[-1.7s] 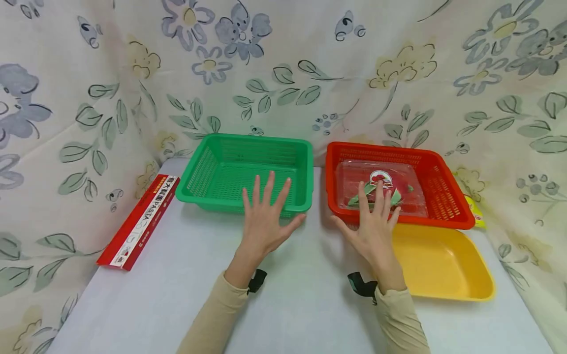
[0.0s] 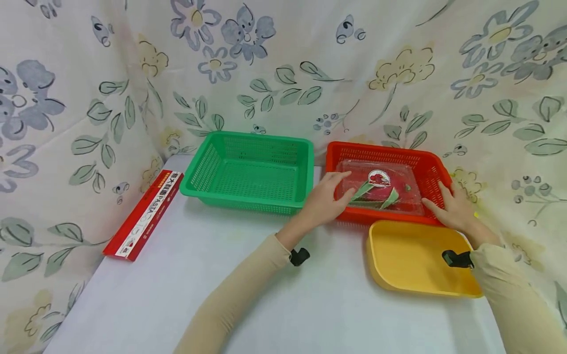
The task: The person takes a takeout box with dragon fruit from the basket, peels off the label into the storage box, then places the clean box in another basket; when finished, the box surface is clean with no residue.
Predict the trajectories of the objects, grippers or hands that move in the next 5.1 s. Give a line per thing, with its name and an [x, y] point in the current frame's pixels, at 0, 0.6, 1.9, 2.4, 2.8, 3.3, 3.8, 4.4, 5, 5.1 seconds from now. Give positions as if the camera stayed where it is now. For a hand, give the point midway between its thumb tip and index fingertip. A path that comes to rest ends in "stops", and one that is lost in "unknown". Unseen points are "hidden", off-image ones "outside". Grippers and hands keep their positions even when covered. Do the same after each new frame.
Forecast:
clear plastic takeout box with dragon fruit: [380, 188] [380, 186] [394, 186] [391, 184] [386, 178] [359, 183] [315, 233] [302, 254] stops
round red and white label sticker: [379, 179] [379, 179] [395, 176] [394, 173] [390, 164] [357, 167] [316, 220] [301, 242] stops
left hand: [353, 182] [361, 179] [370, 174] [372, 164] [362, 152] [315, 159] [268, 216] [256, 244] [260, 246] [260, 246]
right hand: [434, 189] [439, 192] [449, 186] [452, 185] [448, 185] [447, 186] [445, 187] [443, 188] [425, 183] [411, 187]

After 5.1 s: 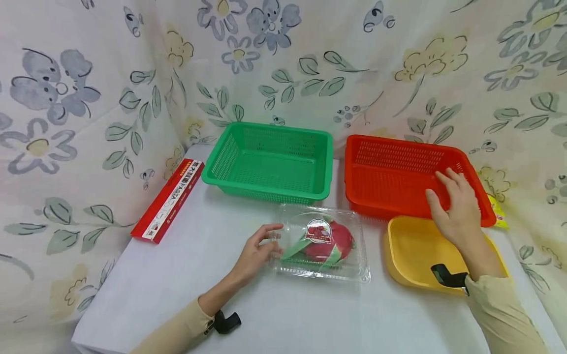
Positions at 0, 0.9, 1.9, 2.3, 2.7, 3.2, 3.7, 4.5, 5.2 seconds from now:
round red and white label sticker: [319, 231] [319, 231] [316, 233] [315, 235] [315, 235] [315, 237] [328, 234] [389, 221] [413, 241]
left hand: [278, 235] [292, 228] [294, 232] stops
right hand: [435, 182] [340, 217] [320, 232] [323, 234] [324, 233] [325, 236] [338, 230] [405, 220] [427, 242]

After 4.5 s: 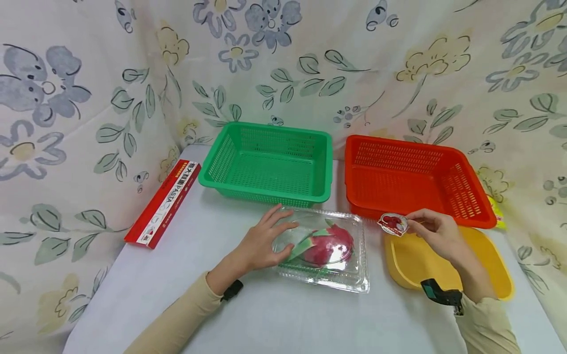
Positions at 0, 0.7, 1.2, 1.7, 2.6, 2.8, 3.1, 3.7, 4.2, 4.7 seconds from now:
round red and white label sticker: [392, 224] [415, 244] stops
left hand: [295, 236] [295, 237] [295, 237] [295, 237] [295, 237] [294, 236] [282, 217] [220, 163] [216, 167] [215, 167]
right hand: [408, 223] [429, 244] [429, 245] [432, 242] [358, 237] [354, 238] [356, 235] [361, 239] stops

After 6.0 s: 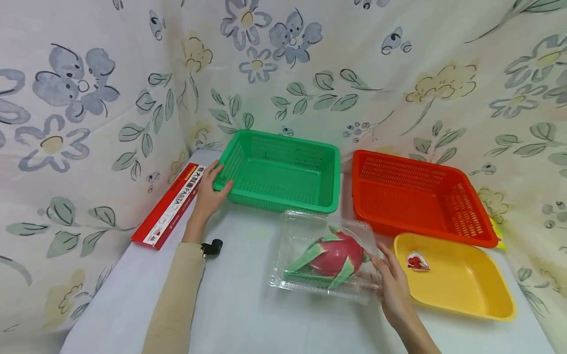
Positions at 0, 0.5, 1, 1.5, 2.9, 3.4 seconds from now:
clear plastic takeout box with dragon fruit: [325, 255] [325, 223] [311, 167] [289, 157] [272, 167] [270, 171]
right hand: [376, 250] [377, 214] [359, 158] [333, 148] [307, 156] [302, 162]

